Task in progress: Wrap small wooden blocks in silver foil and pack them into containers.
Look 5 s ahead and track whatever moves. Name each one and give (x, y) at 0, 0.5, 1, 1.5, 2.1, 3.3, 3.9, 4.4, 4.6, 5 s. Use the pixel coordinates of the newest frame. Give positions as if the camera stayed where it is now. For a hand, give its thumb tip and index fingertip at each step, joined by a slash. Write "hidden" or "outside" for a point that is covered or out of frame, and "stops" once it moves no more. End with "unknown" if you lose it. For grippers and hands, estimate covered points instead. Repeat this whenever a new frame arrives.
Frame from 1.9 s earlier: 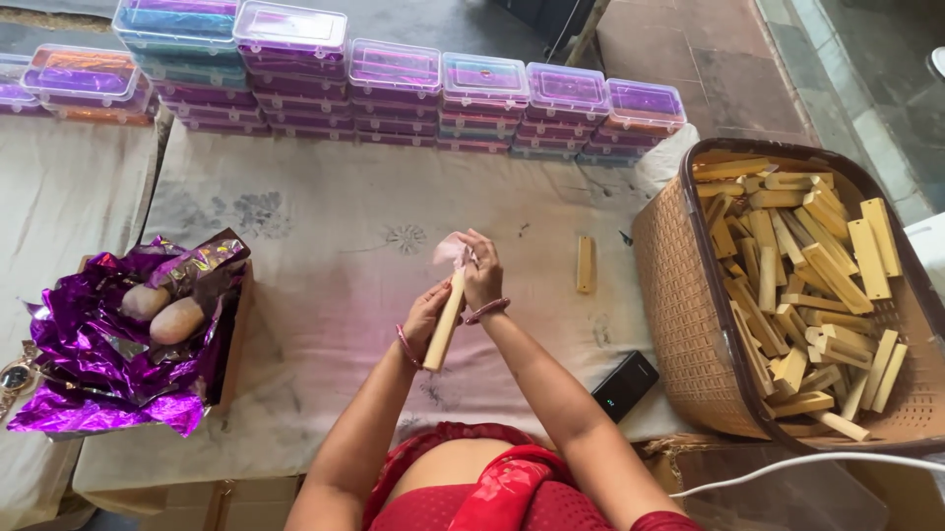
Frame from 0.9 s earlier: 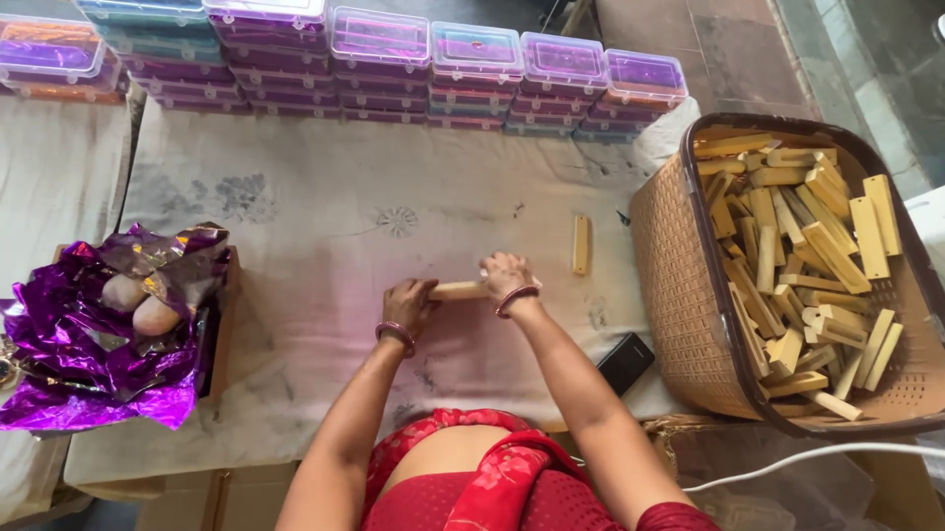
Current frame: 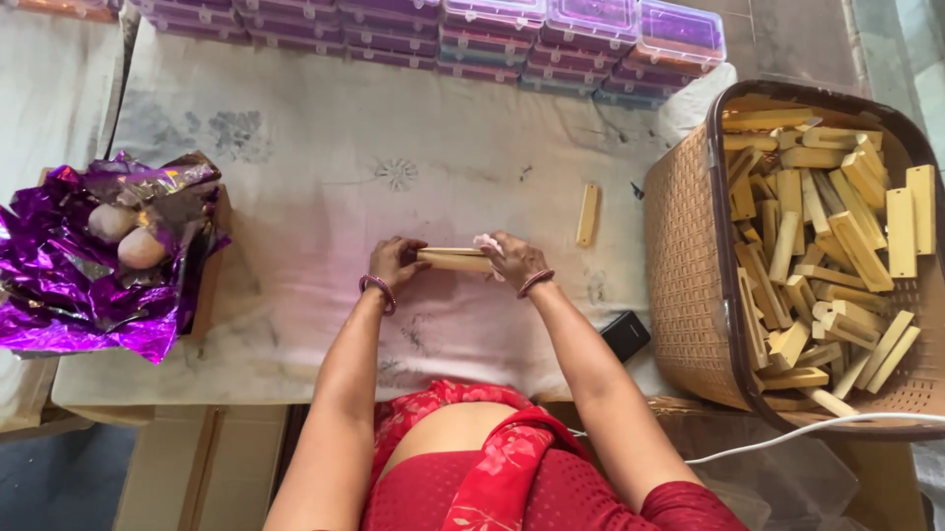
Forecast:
pink cloth: (490, 248) (442, 252) (494, 241) (484, 244) (433, 230) (489, 246) stops
purple and silver foil sheet: hidden hidden hidden hidden hidden (175, 205) (175, 205) (164, 210) (141, 207) (169, 209)
left hand: (426, 264)/(423, 244) (414, 268)/(412, 231) (423, 274)/(419, 254) (427, 274)/(424, 253) (408, 278)/(410, 253) (292, 216)/(285, 207) (186, 248)/(156, 229) (174, 257)/(159, 224) stops
right hand: (484, 243)/(491, 241) (430, 253)/(423, 233) (487, 251)/(482, 235) (471, 249)/(479, 239) (421, 244)/(427, 231) (384, 209)/(387, 200) (219, 201)/(188, 185) (192, 198)/(188, 196) (174, 221)/(180, 213) (193, 220)/(182, 198)

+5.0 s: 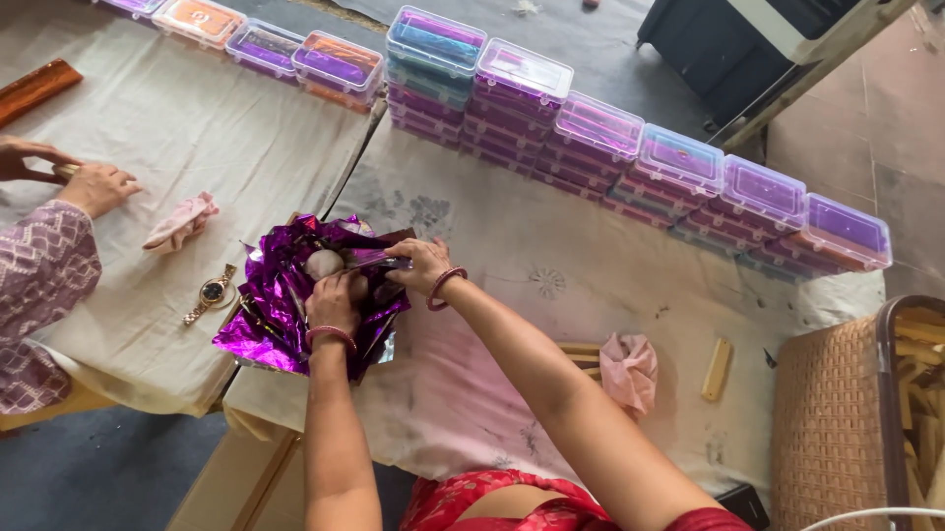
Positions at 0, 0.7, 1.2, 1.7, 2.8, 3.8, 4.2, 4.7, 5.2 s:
pair of small wooden blocks: (583, 358) (583, 358) (583, 358) (583, 358) (583, 358) (587, 354) (608, 346) (508, 304) (567, 317)
pink cloth: (629, 372) (629, 372) (629, 372) (629, 372) (688, 355) stops
purple and silver foil sheet: (378, 263) (375, 263) (372, 266) (392, 253) (502, 293) (513, 295) (531, 295) (536, 287) (539, 306)
left hand: (351, 296)/(355, 270) (353, 297)/(355, 269) (352, 301)/(352, 268) (351, 299)/(345, 272) (525, 351)/(522, 314) (527, 355)/(535, 302) (538, 346)/(549, 316) (544, 362)/(548, 342) (544, 361)/(550, 324)
right hand: (391, 276)/(387, 255) (378, 277)/(381, 267) (383, 272)/(381, 270) (426, 236)/(430, 229) (636, 349)/(648, 335) (603, 365)/(587, 343) (603, 362)/(611, 344) (515, 297)/(506, 302) (570, 312)/(566, 307)

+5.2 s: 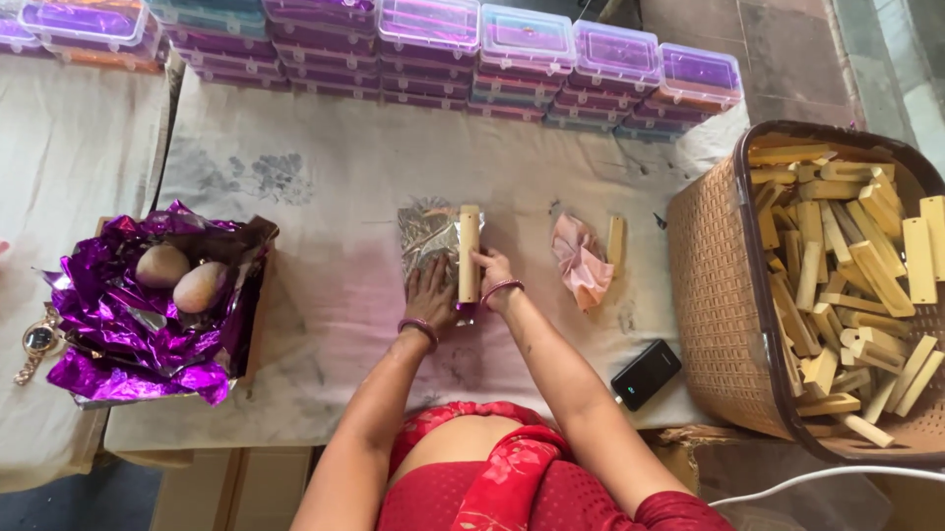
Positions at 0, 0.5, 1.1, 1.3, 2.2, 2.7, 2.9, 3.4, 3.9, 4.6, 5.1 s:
pair of small wooden blocks: (470, 254) (471, 232) (443, 285) (454, 293) (462, 292) (460, 288) hidden hidden hidden hidden hidden
left hand: (460, 303)/(455, 265) (469, 308)/(473, 285) (451, 309)/(443, 284) (439, 305)/(431, 276) (438, 303)/(436, 287) (446, 310)/(434, 285) (437, 293)/(430, 285) (434, 277)/(425, 276) (421, 270)/(414, 257) (450, 299)/(444, 281) (440, 303)/(436, 281)
right hand: (471, 248)/(468, 243) (472, 250)/(479, 231) (461, 295)/(453, 277) (482, 304)/(464, 281) (488, 304)/(485, 300) (489, 294)/(491, 290) (486, 281)/(490, 277) (462, 287)/(454, 277) (464, 296)/(455, 278) (517, 268)/(523, 260) (463, 292)/(451, 277)

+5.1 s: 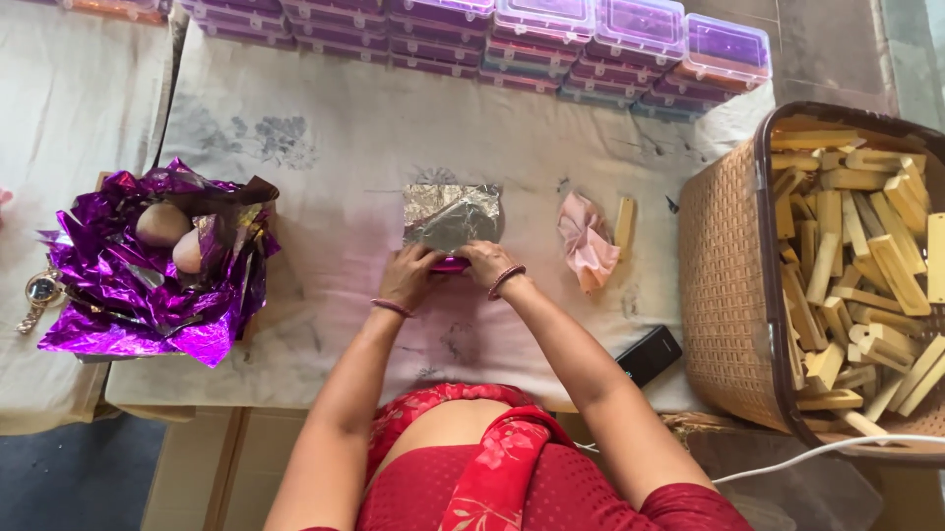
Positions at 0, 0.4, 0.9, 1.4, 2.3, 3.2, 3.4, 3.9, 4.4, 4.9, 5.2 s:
purple and silver foil sheet: (453, 227) (456, 229) (454, 228) (456, 228) (460, 231) (455, 232) (456, 232) (454, 229) (451, 216) (452, 204) (448, 204)
left hand: (441, 278)/(439, 256) (426, 262)/(423, 249) (444, 274)/(441, 257) (446, 263)/(445, 244) (446, 252)/(449, 243) (443, 246)/(439, 228) (442, 242)/(438, 230) (442, 237)/(439, 220) (428, 213)/(435, 208) (437, 219)/(438, 199) (430, 201)/(436, 192)
right hand: (466, 269)/(455, 253) (470, 272)/(460, 256) (472, 266)/(463, 248) (477, 263)/(465, 247) (486, 252)/(469, 240) (478, 236)/(468, 230) (479, 229)/(469, 223) (477, 224)/(466, 217) (469, 222)/(465, 206) (473, 204)/(463, 197) (469, 212)/(462, 198)

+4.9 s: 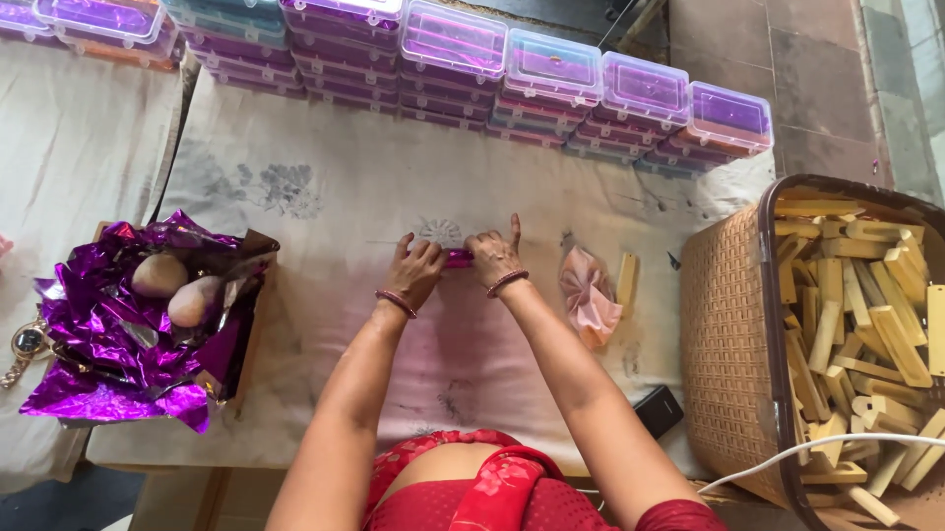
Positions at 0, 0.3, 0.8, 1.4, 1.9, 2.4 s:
purple and silver foil sheet: (458, 258) (453, 257) (461, 268) (454, 278) stops
left hand: (442, 273)/(444, 253) (436, 254)/(442, 245) (444, 289)/(445, 263) (442, 282)/(444, 270) (443, 274)/(441, 270) (444, 290)/(440, 272)
right hand: (478, 257)/(469, 250) (474, 265)/(468, 251) (480, 274)/(468, 263) (473, 289)/(469, 273) (473, 281)/(472, 277) (478, 282)/(472, 273)

